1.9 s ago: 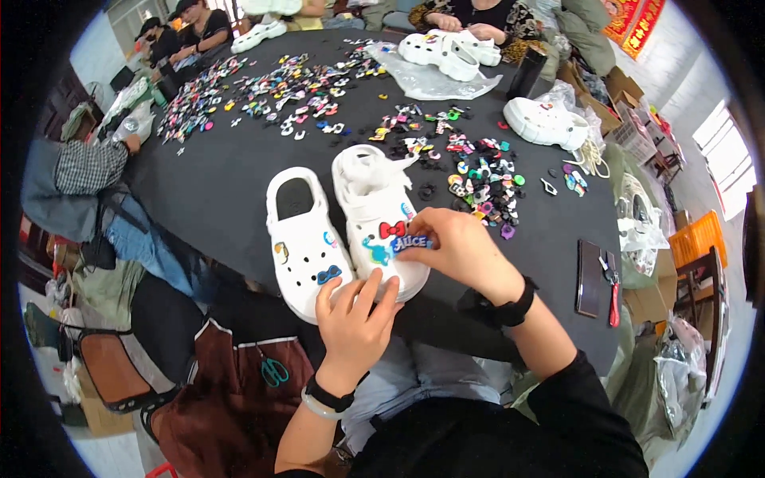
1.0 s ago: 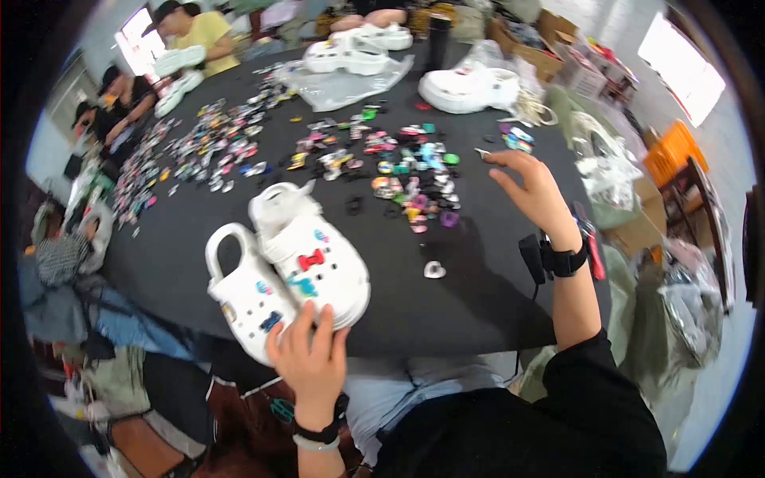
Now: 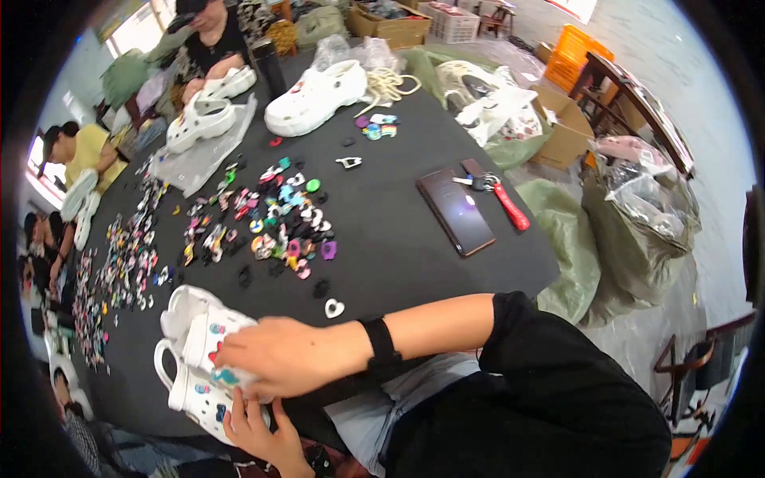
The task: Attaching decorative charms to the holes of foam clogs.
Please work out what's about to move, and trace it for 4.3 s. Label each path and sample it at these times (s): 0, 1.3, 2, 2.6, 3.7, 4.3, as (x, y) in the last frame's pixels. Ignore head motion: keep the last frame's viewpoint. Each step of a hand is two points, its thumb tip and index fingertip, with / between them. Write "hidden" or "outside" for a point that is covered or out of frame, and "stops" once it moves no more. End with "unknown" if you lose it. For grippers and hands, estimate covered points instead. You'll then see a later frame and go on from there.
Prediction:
left hand: (272, 400)/(247, 389) (269, 415)/(243, 409) (239, 427)/(221, 416) (222, 406)/(221, 418) (226, 411)/(221, 414) (228, 417)/(222, 416)
right hand: (258, 387)/(231, 362) (249, 361)/(228, 365) (215, 288)/(202, 281) (277, 140)/(268, 129) (295, 159)/(288, 147) (293, 205)/(273, 184)

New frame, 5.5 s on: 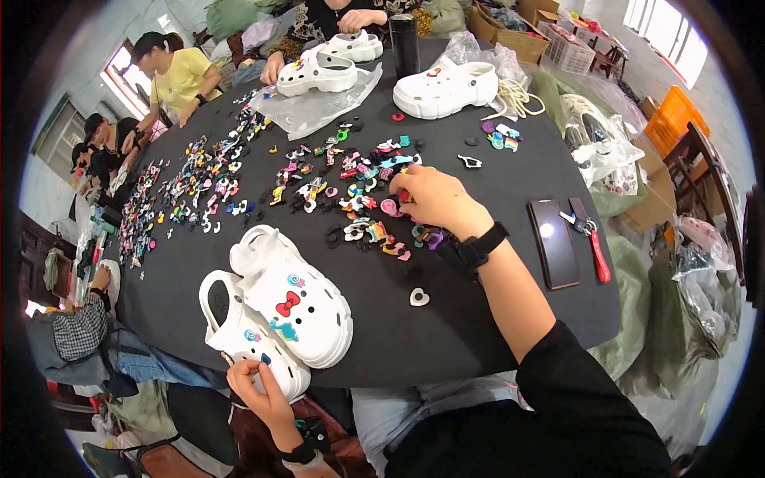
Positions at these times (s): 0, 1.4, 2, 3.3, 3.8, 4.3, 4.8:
blue charm with white lettering: hidden (406, 173) (408, 177) (435, 136) (418, 129) (415, 173) (415, 173)
right hand: (404, 209)/(394, 194) (414, 184)/(395, 171) (416, 185)/(405, 168) (429, 155)/(416, 129) (410, 153)/(397, 132) (392, 167)/(393, 145) (383, 179)/(380, 156)

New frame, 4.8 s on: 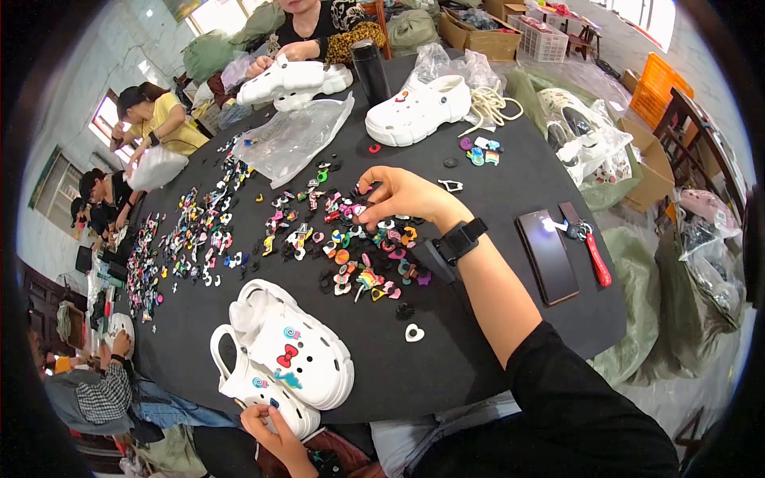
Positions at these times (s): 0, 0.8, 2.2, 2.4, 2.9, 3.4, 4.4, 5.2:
bunch of colorful shoe charms: (377, 249) (377, 249) (370, 246) (363, 248) stops
left hand: (271, 412)/(267, 412) (278, 406)/(272, 407) (285, 402)/(278, 403) (284, 405)/(277, 405) (284, 408)/(277, 408) (284, 408)/(277, 407) (277, 411)/(271, 410) (267, 408)/(256, 395)
right hand: (362, 221)/(358, 196) (366, 186)/(361, 174) (354, 232)/(336, 232) (359, 229)/(340, 216) (345, 163)/(336, 149) (390, 215)/(387, 189) (352, 188)/(336, 173) (333, 215)/(331, 203)

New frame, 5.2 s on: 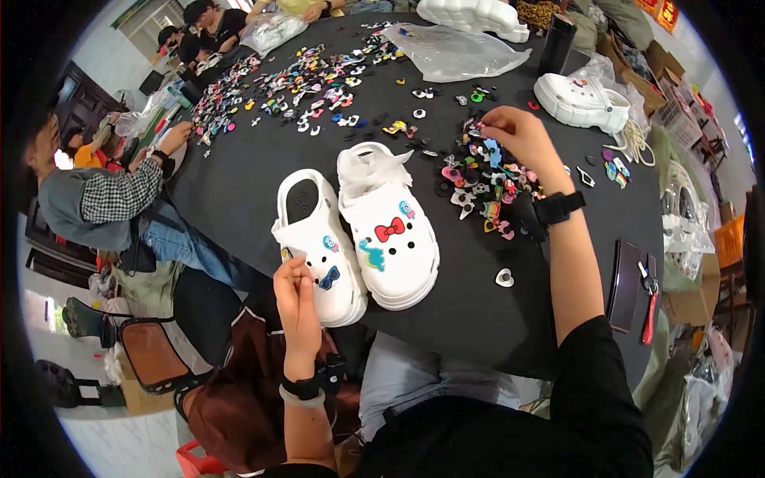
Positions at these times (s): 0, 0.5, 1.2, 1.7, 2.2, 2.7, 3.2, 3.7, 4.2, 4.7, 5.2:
red car charm: (480, 127) (487, 104) (298, 322) (278, 282) (299, 270) (315, 250) (308, 249) stops
left hand: (306, 278)/(303, 259) (277, 298)/(265, 285) (334, 322)/(316, 296) (307, 270)/(303, 262) (322, 262)/(312, 258) (322, 245)/(284, 217) (253, 255)/(246, 237) (332, 281)/(314, 240) (318, 322)/(295, 295) (295, 305)/(286, 282) (322, 293)/(320, 278)
right hand: (483, 134)/(484, 123) (497, 113)/(483, 87) (342, 311)/(330, 293) (321, 241)/(301, 217) (316, 245)/(312, 224) (312, 234)/(301, 217) (360, 213)/(330, 149) (549, 339)/(552, 306) (527, 330)/(527, 322) (518, 333)/(520, 329) (519, 332)/(521, 329)

